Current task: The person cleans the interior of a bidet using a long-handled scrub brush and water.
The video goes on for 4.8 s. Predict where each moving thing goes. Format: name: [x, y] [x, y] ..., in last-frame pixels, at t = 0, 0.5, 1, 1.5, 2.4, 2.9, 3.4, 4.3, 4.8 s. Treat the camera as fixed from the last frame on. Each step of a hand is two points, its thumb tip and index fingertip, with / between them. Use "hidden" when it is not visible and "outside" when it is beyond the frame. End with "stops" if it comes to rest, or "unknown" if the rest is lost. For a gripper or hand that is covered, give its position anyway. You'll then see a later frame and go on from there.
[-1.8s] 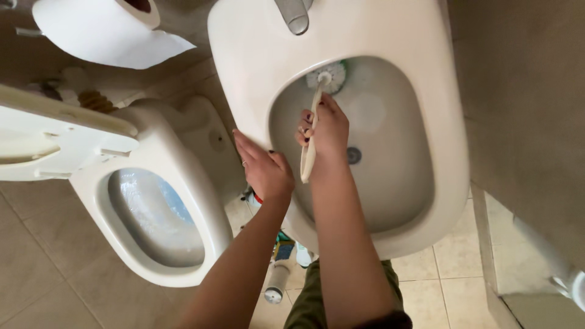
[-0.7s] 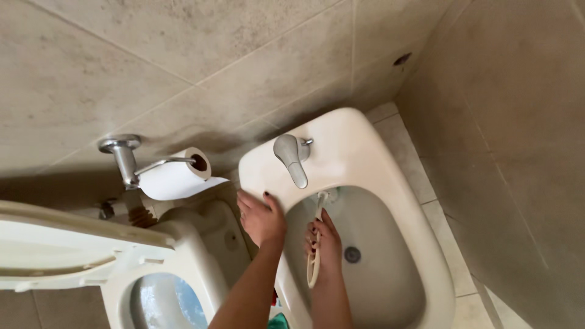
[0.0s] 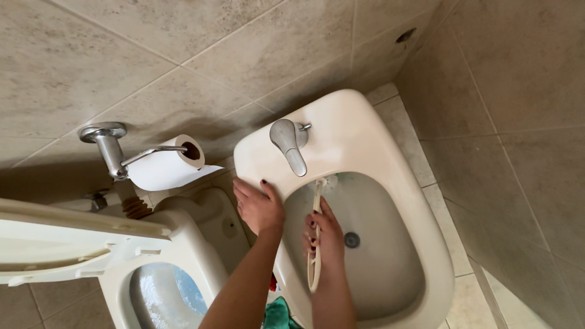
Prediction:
long-handled white scrub brush with green bristles: [317, 221] [318, 216] [316, 214] [312, 222] [312, 220] [311, 223] [307, 219] [306, 226] [312, 217]
right hand: [315, 214]/[317, 193] [315, 210]/[313, 194] [313, 210]/[311, 195] [311, 216]/[316, 196] [312, 217]/[317, 199] [309, 218]/[310, 199] [305, 216]/[309, 193] [305, 224]/[307, 200] [308, 216]/[308, 193]

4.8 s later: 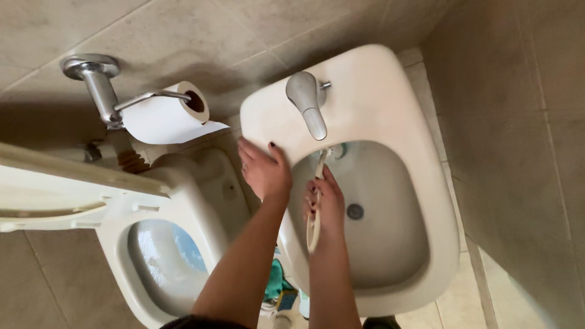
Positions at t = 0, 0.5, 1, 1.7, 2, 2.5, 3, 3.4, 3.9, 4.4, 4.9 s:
long-handled white scrub brush with green bristles: [318, 187] [311, 190] [316, 194] [318, 192] [316, 192] [314, 177] [335, 194] [331, 196] [322, 199] [316, 202] [316, 192]
right hand: [315, 186]/[316, 163] [311, 184]/[315, 163] [313, 193]/[314, 167] [316, 189]/[317, 164] [313, 191]/[316, 168] [300, 197]/[322, 174] [332, 193]/[337, 172] [330, 188]/[332, 164] [319, 199]/[323, 173] [311, 202]/[318, 174] [311, 194]/[318, 168]

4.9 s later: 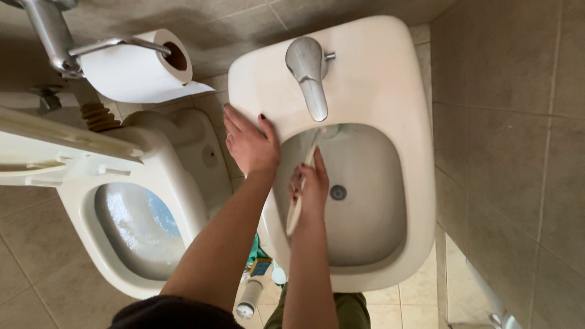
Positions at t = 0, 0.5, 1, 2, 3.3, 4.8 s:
long-handled white scrub brush with green bristles: [306, 170] [299, 182] [301, 172] [294, 180] [303, 180] [318, 177]
right hand: [301, 172]/[310, 145] [297, 180]/[307, 152] [297, 175]/[308, 150] [289, 181]/[305, 155] [298, 183]/[311, 155] [318, 176]/[328, 151]

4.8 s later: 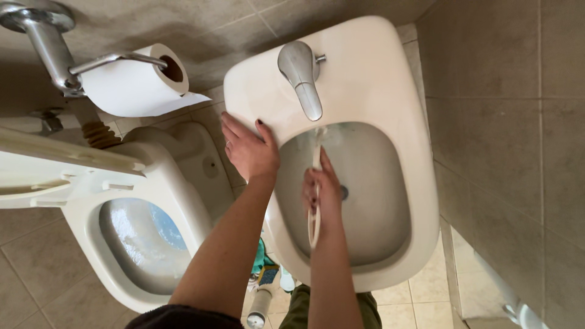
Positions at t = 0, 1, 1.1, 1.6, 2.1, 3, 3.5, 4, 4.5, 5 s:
long-handled white scrub brush with green bristles: [316, 175] [308, 164] [309, 171] [309, 158] [316, 172] [327, 189] [350, 188] [336, 190] [351, 191] [334, 184]
left hand: [259, 122]/[222, 113] [258, 118]/[221, 110] [259, 116]/[221, 107] [257, 117]/[220, 109] [257, 116]/[219, 108] [271, 130]/[224, 115] [290, 209]/[254, 201] [289, 207]/[251, 197] [288, 208]/[250, 199] [287, 209]/[248, 202]
right hand: [316, 174]/[325, 149] [312, 190]/[314, 160] [316, 205]/[313, 173] [318, 187]/[314, 160] [319, 202]/[312, 174] [340, 220]/[330, 187] [367, 222]/[353, 192] [356, 214]/[341, 186] [378, 221]/[356, 194] [352, 208]/[341, 184]

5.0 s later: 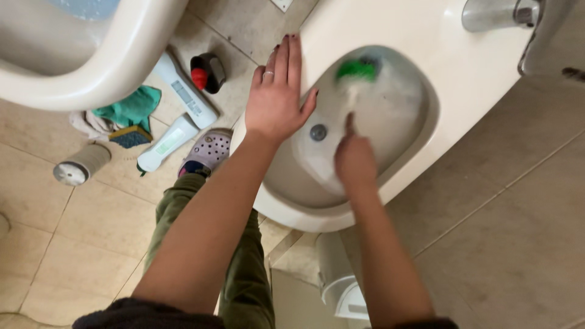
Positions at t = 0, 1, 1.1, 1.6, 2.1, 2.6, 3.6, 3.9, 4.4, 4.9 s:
long-handled white scrub brush with green bristles: [351, 110] [352, 113] [342, 124] [358, 134] [350, 110] [342, 129] [340, 117] [348, 108] [347, 128] [353, 111]
right hand: [348, 143]/[355, 115] [349, 145]/[352, 117] [341, 150]/[347, 122] [360, 169]/[357, 133] [353, 150]/[353, 120] [344, 157]/[347, 128] [338, 145]/[347, 116] [344, 141]/[350, 111] [344, 155]/[347, 125] [349, 148]/[354, 119]

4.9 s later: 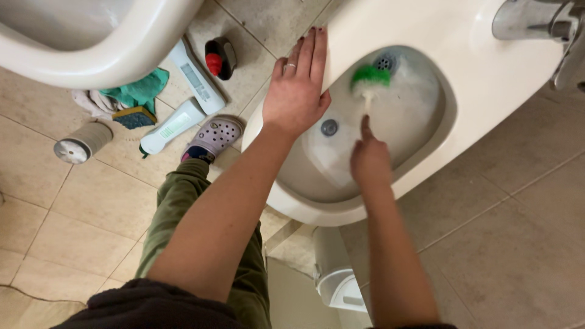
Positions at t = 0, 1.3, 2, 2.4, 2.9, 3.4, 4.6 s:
long-handled white scrub brush with green bristles: [367, 113] [331, 140] [351, 135] [349, 155] [359, 141] [394, 112] [338, 128]
left hand: [323, 93]/[317, 31] [320, 92]/[312, 28] [319, 88]/[310, 26] [319, 93]/[308, 27] [315, 92]/[306, 28] [316, 91]/[307, 26] [317, 88]/[312, 22]
right hand: [359, 151]/[366, 122] [334, 180]/[336, 148] [349, 172]/[355, 138] [349, 188]/[353, 151] [357, 177]/[364, 142] [389, 154]/[395, 119] [329, 161]/[342, 130]

